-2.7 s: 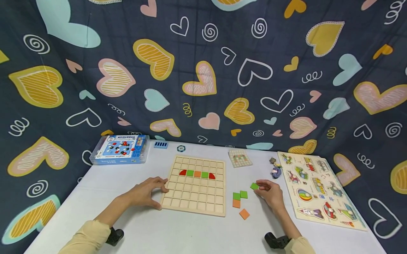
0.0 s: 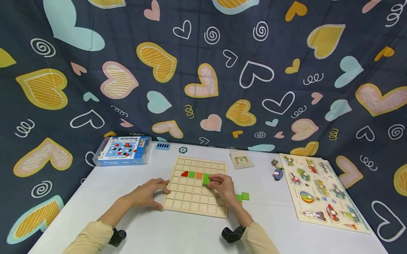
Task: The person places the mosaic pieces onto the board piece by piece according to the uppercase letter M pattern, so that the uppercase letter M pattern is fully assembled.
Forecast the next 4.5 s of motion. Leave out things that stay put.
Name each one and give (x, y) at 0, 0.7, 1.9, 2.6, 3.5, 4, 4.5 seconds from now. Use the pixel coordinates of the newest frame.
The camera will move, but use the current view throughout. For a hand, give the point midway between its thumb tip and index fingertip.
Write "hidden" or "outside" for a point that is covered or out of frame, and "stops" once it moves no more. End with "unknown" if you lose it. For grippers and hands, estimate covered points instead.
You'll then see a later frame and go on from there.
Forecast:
green square mosaic tile: (207, 181) (192, 181) (184, 180) stops
orange square mosaic tile: (246, 216) (246, 216) (246, 216) (246, 216) (246, 216) (244, 205) (221, 194)
right hand: (206, 181) (190, 181) (184, 180) (200, 180) (244, 215) (244, 204) (221, 195)

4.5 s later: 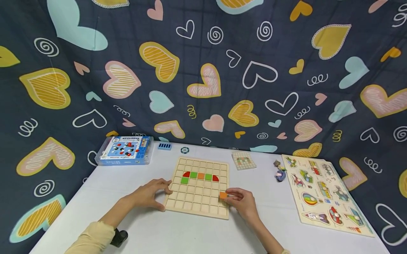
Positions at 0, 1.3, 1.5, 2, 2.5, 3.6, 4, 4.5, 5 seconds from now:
orange square mosaic tile: (223, 195) (183, 188) stops
green square mosaic tile: (248, 198) (248, 198) (248, 198) (248, 198) (248, 198) (248, 195) (242, 190) (229, 187) (213, 185)
right hand: (222, 196) (183, 188) (182, 189) (199, 187) (245, 190) (248, 195) (241, 190) (229, 187) (213, 185)

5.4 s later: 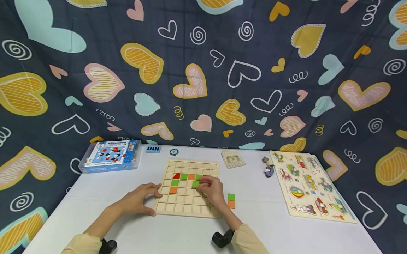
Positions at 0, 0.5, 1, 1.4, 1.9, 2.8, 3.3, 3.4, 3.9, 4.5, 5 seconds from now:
green square mosaic tile: (231, 197) (231, 197) (231, 197) (231, 197) (231, 197) (229, 194) (229, 193) (230, 191) (225, 188) (211, 185) (208, 185)
right hand: (196, 184) (193, 183) (192, 182) (196, 181) (229, 188) (230, 194) (229, 193) (230, 192) (225, 188) (211, 185) (208, 184)

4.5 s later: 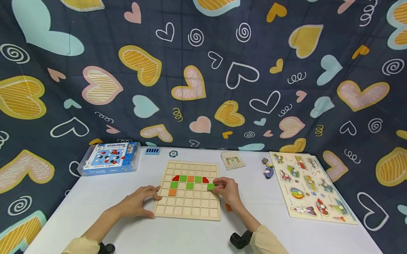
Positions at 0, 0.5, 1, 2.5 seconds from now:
orange square mosaic tile: (228, 207) (228, 207) (228, 207) (218, 196)
right hand: (211, 187) (207, 186) (215, 187) (218, 195)

